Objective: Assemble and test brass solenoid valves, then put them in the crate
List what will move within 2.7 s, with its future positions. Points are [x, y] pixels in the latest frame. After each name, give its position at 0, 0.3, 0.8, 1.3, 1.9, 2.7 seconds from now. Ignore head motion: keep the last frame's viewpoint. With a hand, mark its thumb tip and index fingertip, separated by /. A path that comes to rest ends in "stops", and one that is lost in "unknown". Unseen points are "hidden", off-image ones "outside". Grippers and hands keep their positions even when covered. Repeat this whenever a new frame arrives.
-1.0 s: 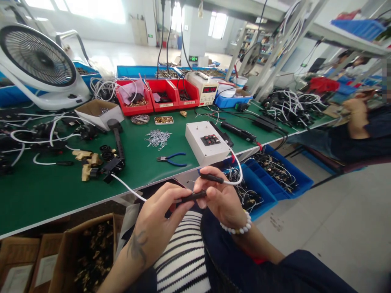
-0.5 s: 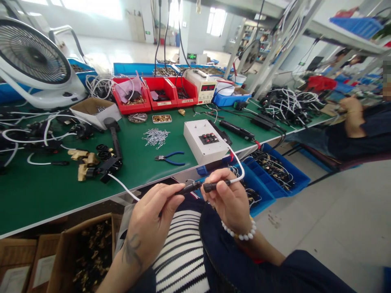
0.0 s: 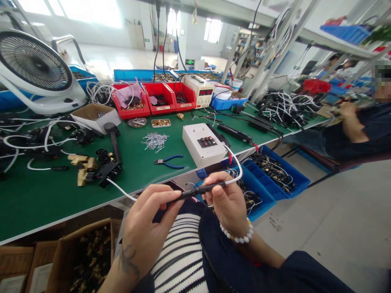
black valve actuator with white cable: [109, 172] [108, 172] [108, 170] [105, 171] [103, 174] [140, 171]
white tester cable with black connector: [220, 185] [219, 184] [222, 182] [219, 184] [196, 188] [196, 188]
left hand: [178, 199]/[180, 196] [177, 199]/[180, 198] [179, 199]/[181, 194] [185, 200]/[187, 198] [103, 166]/[104, 167] [146, 174]/[124, 157]
right hand: [215, 186]/[207, 184] [214, 184]/[206, 184] [224, 181]/[206, 178] [216, 183]/[203, 187] [196, 201]/[206, 210] [194, 129]/[192, 129]

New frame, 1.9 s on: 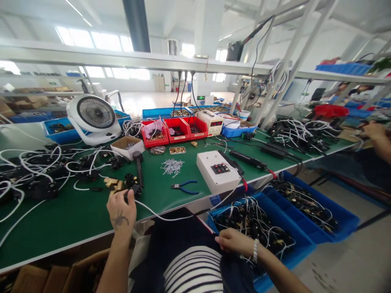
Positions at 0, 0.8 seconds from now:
black valve actuator with white cable: [127, 196] [159, 195]
left hand: [129, 189]/[128, 189] [164, 198]/[147, 181]
right hand: [210, 231]/[222, 244] [207, 156]/[204, 157]

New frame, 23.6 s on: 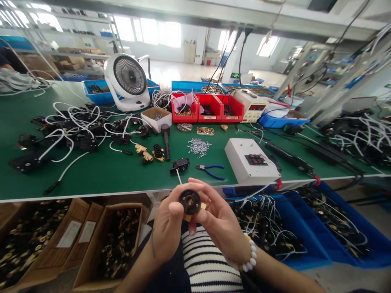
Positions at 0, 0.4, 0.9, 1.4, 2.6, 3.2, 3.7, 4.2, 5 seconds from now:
black valve actuator with white cable: [180, 164] [180, 164] [181, 166] [182, 163] hidden [203, 171] [221, 182] [223, 182] [187, 168]
brass valve body with black collar: [191, 204] [202, 199] [224, 199] [211, 192] [207, 208] [217, 197] [241, 217] [246, 215] [194, 175]
left hand: [172, 202]/[197, 185] [198, 222]/[199, 182] [182, 167]/[169, 158] [185, 167]/[179, 167] unknown
right hand: [198, 212]/[190, 181] [202, 215]/[202, 178] [215, 215]/[218, 185] [211, 197]/[203, 182] [209, 210]/[196, 192] [220, 198]/[209, 185] unknown

